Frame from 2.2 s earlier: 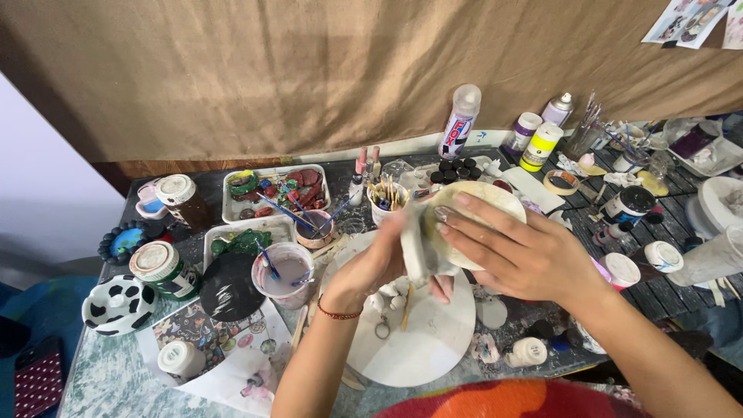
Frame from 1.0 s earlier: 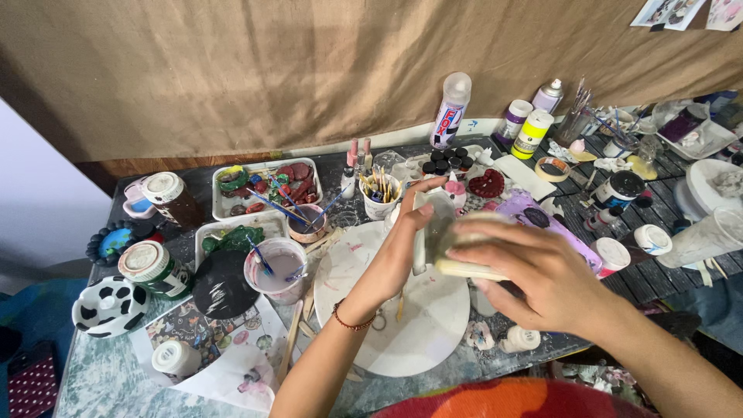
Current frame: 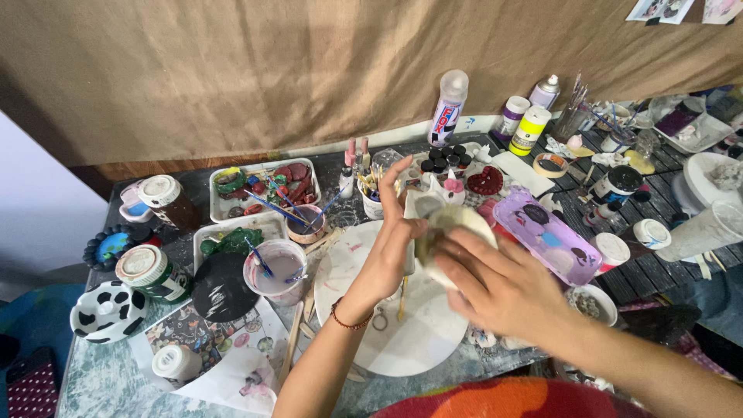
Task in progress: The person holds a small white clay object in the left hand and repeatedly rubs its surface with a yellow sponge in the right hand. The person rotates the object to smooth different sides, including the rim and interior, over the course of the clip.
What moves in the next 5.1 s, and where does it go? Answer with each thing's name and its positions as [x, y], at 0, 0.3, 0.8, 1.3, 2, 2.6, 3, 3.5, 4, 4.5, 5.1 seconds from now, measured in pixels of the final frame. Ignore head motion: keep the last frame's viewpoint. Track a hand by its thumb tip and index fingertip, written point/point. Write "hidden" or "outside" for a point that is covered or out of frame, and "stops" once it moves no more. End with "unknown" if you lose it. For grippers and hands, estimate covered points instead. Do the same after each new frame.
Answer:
small white clay dish: [419, 215] [422, 219] [419, 231] [395, 221] [343, 193] [342, 176] [348, 188] [341, 190] [350, 191] stops
round yellow sponge: [456, 244] [465, 253] [455, 266] [432, 250] [456, 166] [459, 164] [402, 182] [375, 230] [393, 188] [399, 197] [361, 228]
left hand: [417, 227]/[412, 162] [418, 217]/[419, 171] [415, 212]/[419, 185] [383, 192]/[386, 167] [301, 173]/[338, 162] [317, 165]/[343, 142] [322, 177]/[354, 146] [298, 178]/[329, 153] [316, 176]/[349, 148] [323, 178]/[350, 151] [317, 177]/[347, 156]
right hand: [450, 283]/[437, 250] [461, 290]/[445, 262] [461, 297]/[444, 274] [435, 269]/[423, 253] [483, 171]/[464, 150] [474, 203]/[469, 148] [387, 216]/[384, 176] [387, 253]/[364, 228] [374, 227]/[366, 191] [398, 231]/[392, 197] [378, 256]/[356, 227]

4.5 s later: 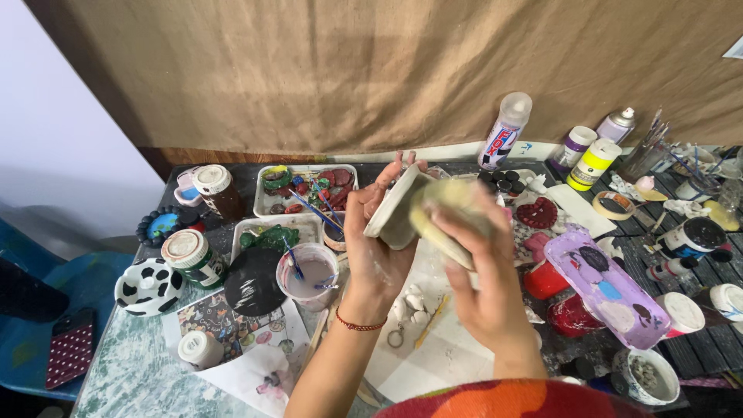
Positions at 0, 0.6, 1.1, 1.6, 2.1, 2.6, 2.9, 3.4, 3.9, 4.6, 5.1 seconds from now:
small white clay dish: [398, 208] [397, 207] [399, 209] [404, 202] [401, 210] [384, 208] [386, 206] [396, 209] [404, 209] [396, 209] [414, 214]
round yellow sponge: [450, 217] [405, 243] [442, 201] [438, 214] [455, 207] [445, 219] [394, 255] [413, 246] [416, 244] [420, 244] [449, 240]
left hand: [372, 187]/[403, 162] [367, 185]/[400, 168] [376, 187]/[405, 168] [377, 186]/[404, 170] [376, 188]/[405, 169] [357, 188]/[384, 164] [354, 183]/[381, 161] [375, 191]/[396, 169] [382, 188]/[403, 172] [373, 189]/[392, 171] [397, 194]/[406, 176]
right hand: [444, 252]/[443, 217] [419, 274]/[400, 242] [424, 236]/[429, 199] [412, 249]/[413, 215] [428, 241]/[432, 203] [439, 254]/[436, 219] [410, 283]/[391, 257] [405, 268]/[398, 236] [413, 265]/[409, 235] [399, 273]/[406, 240] [429, 257]/[445, 233]

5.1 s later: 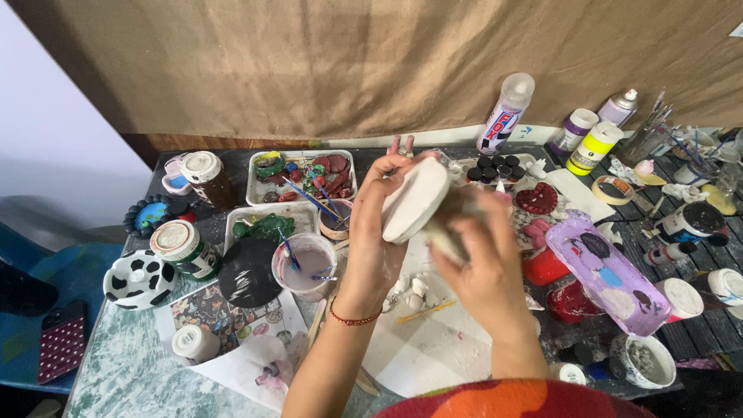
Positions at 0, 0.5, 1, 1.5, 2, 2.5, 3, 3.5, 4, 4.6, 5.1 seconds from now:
round yellow sponge: [450, 228] [444, 239] [436, 247] [447, 222] [465, 197] [475, 212] [429, 225] [435, 218] [460, 186] [476, 213] [439, 203]
left hand: [396, 180]/[407, 160] [396, 178]/[408, 161] [401, 178]/[410, 162] [404, 178]/[413, 164] [408, 178]/[425, 165] [392, 173]/[413, 160] [390, 175]/[411, 161] [397, 171]/[415, 157] [399, 178]/[419, 165] [388, 182]/[405, 163] [397, 173]/[413, 160]
right hand: [430, 245]/[447, 220] [428, 259]/[433, 232] [426, 267]/[433, 243] [423, 243]/[429, 219] [438, 225]/[449, 194] [453, 240]/[455, 205] [440, 256]/[413, 231] [421, 245]/[412, 218] [436, 226]/[444, 186] [467, 247]/[463, 204] [421, 236]/[423, 199]

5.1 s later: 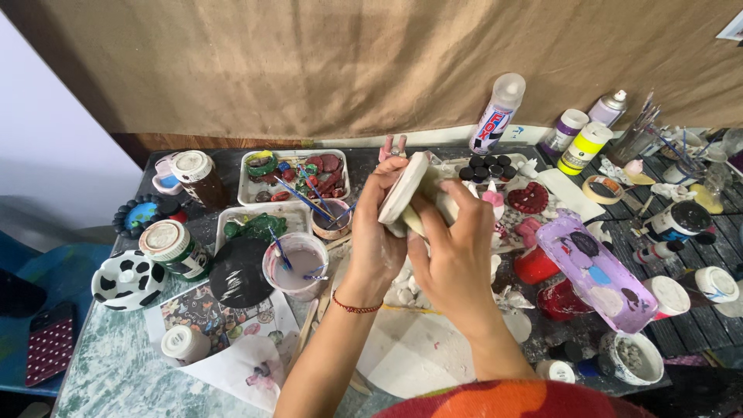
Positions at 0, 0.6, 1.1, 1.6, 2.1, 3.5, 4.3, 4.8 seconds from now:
small white clay dish: [403, 192] [412, 197] [405, 197] [403, 204] [397, 202] [451, 219] [446, 208] [437, 205]
round yellow sponge: [431, 201] [442, 206] [479, 208] [427, 229] [477, 227] [462, 254] [457, 272] [453, 270]
left hand: [389, 171]/[405, 159] [392, 177]/[410, 158] [374, 168]/[400, 151] [382, 179]/[403, 159] [367, 175]/[389, 154] [420, 246]/[467, 155] [442, 238]/[465, 175] [443, 244]/[449, 160]
right hand: [413, 234]/[415, 198] [421, 233]/[430, 206] [486, 244]/[461, 208] [418, 260]/[407, 231] [464, 259]/[453, 227] [492, 279]/[452, 248] [446, 294]/[436, 252] [445, 294]/[435, 255]

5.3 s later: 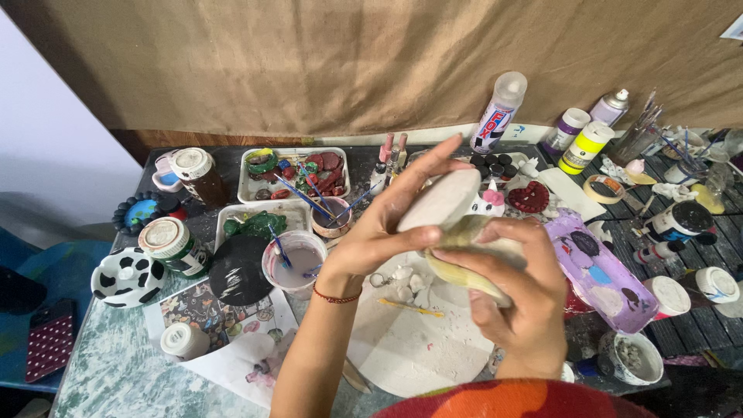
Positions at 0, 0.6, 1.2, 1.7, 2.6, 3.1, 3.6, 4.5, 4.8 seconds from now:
small white clay dish: [441, 203] [439, 206] [446, 207] [442, 205] [450, 208] [427, 199] [419, 204] [405, 204] [414, 204]
round yellow sponge: [472, 258] [463, 264] [459, 259] [459, 260] [459, 264] [521, 226] [495, 224] [485, 235] [527, 243]
left hand: [444, 240]/[452, 146] [441, 240]/[450, 146] [444, 241]/[461, 143] [446, 237]/[456, 142] [444, 229]/[465, 152] [390, 163]/[451, 149] [377, 160]/[455, 154] [357, 157]/[406, 132] [369, 152]/[451, 155]
right hand: [467, 290]/[453, 247] [452, 290]/[440, 252] [457, 283]/[436, 250] [450, 283]/[434, 250] [447, 285]/[434, 248] [536, 250]/[510, 218] [503, 224]/[483, 207] [504, 243]/[469, 223] [568, 254]/[513, 246]

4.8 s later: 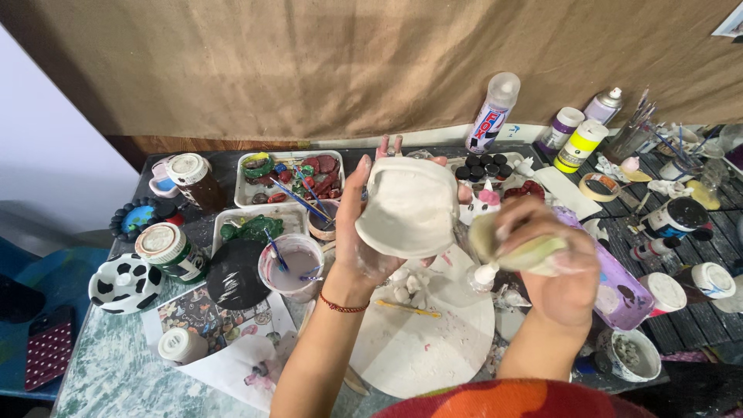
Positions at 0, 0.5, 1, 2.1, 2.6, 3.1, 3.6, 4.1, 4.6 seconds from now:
small white clay dish: [406, 208] [398, 196] [398, 202] [398, 205] [394, 204] [395, 205] [394, 206] [388, 204] [387, 203]
round yellow sponge: [518, 244] [471, 213] [483, 219] [461, 246] [452, 242] [458, 237] [460, 233] [450, 232] [446, 233]
left hand: [361, 157]/[442, 159] [365, 160]/[405, 134] [372, 169]/[401, 143] [372, 186]/[406, 161] [369, 180]/[405, 151] [370, 181]/[407, 152] [370, 182]/[407, 151] [367, 175]/[400, 142] [363, 182]/[393, 142]
right hand: [558, 254]/[504, 247] [463, 249]/[460, 207] [470, 247]/[467, 212] [433, 296]/[432, 255] [425, 267]/[423, 249] [441, 285]/[432, 244] [446, 272]/[436, 240] [441, 278]/[428, 237] [426, 290]/[425, 241]

